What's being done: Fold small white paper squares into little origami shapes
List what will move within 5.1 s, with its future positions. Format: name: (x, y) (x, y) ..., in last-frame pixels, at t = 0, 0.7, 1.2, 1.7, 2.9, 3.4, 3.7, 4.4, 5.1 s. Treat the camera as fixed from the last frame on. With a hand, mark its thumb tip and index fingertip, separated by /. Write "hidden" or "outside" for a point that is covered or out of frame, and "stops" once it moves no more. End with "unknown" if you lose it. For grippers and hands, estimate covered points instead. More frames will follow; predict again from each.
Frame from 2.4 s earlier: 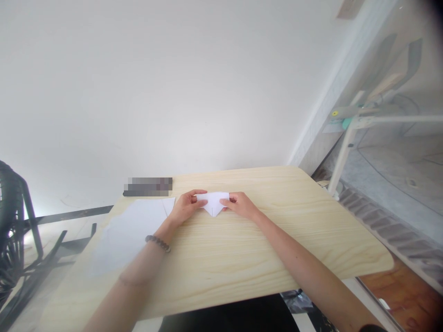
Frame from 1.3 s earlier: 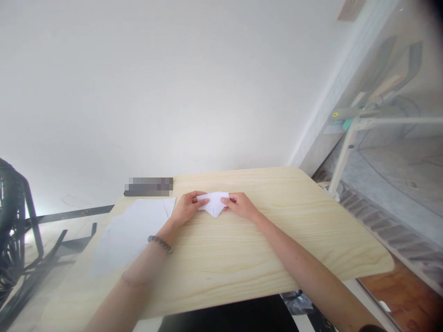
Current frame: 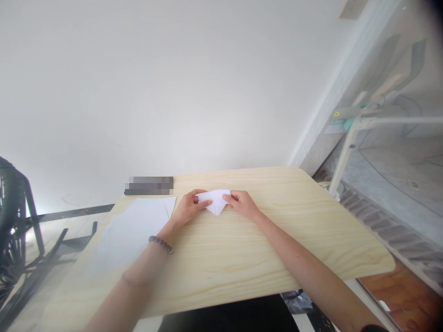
left hand: (210, 202)/(209, 194) (210, 199)/(210, 198) (209, 200)/(209, 197) (210, 206)/(213, 203) (208, 201)/(209, 200) stops
right hand: (225, 196)/(227, 205) (224, 198)/(226, 205) (226, 197)/(225, 196) (229, 203)/(224, 200) (225, 198)/(221, 198) (225, 199)/(221, 199) (225, 198)/(221, 199) (224, 198)/(222, 194) (221, 203)/(223, 187)

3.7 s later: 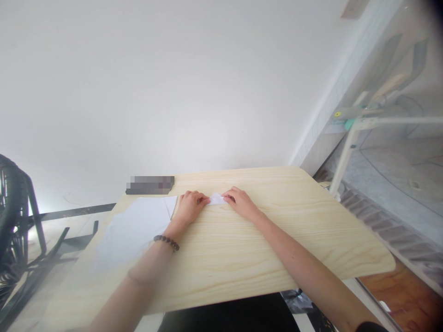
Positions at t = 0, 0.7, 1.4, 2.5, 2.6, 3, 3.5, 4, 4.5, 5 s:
right hand: (226, 198)/(222, 198) (225, 197)/(223, 194) (221, 202)/(224, 187) (229, 201)/(222, 197) (226, 203)/(221, 199) (222, 202)/(218, 200) (218, 203)/(215, 202) (218, 204)/(215, 203) (223, 199)/(220, 200) (227, 196)/(225, 197)

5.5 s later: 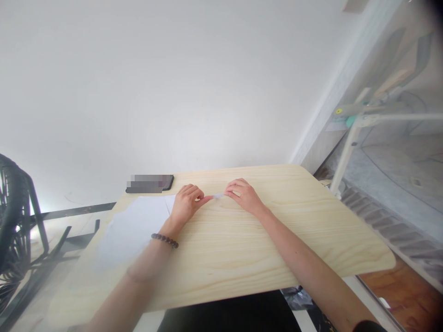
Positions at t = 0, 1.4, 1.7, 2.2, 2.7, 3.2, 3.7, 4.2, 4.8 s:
left hand: (210, 199)/(202, 201) (212, 205)/(212, 196) (211, 203)/(209, 201) (211, 202)/(211, 197) (211, 200)/(208, 195) (214, 202)/(212, 199) (212, 202)/(213, 200) (208, 198)/(210, 191) (213, 199)/(212, 196)
right hand: (227, 194)/(225, 195) (224, 204)/(222, 198) (224, 204)/(224, 203) (224, 199)/(222, 201) (226, 194)/(222, 192) (223, 197)/(219, 192) (222, 199)/(220, 199) (228, 191)/(225, 187) (225, 195)/(222, 194)

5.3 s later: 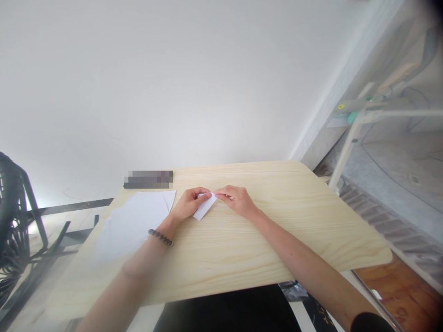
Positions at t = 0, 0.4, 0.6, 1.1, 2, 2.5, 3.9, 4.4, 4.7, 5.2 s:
right hand: (219, 197)/(214, 196) (218, 199)/(212, 198) (218, 200)/(213, 199) (222, 195)/(220, 195) (220, 202)/(223, 209) (223, 202)/(225, 210) (221, 202)/(221, 209) stops

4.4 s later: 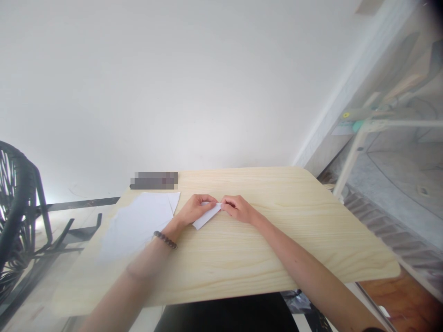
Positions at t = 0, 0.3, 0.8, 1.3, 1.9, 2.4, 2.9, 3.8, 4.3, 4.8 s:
folded white origami paper: (207, 216) (207, 216) (206, 217) (207, 216) (212, 205) (218, 193) (221, 194) (224, 198) stops
left hand: (216, 203)/(217, 207) (217, 204)/(217, 207) (218, 205)/(217, 208) (219, 205)/(218, 209) (218, 203)/(220, 197) (214, 199)/(213, 191) (215, 199)/(216, 194) (214, 197)/(216, 196) (217, 201)/(217, 198) (217, 202)/(219, 202)
right hand: (224, 207)/(223, 212) (223, 208)/(223, 213) (223, 209)/(225, 213) (224, 207)/(224, 214) (226, 199)/(227, 206) (228, 193)/(226, 194) (228, 196)/(225, 192) (224, 201)/(221, 199) stops

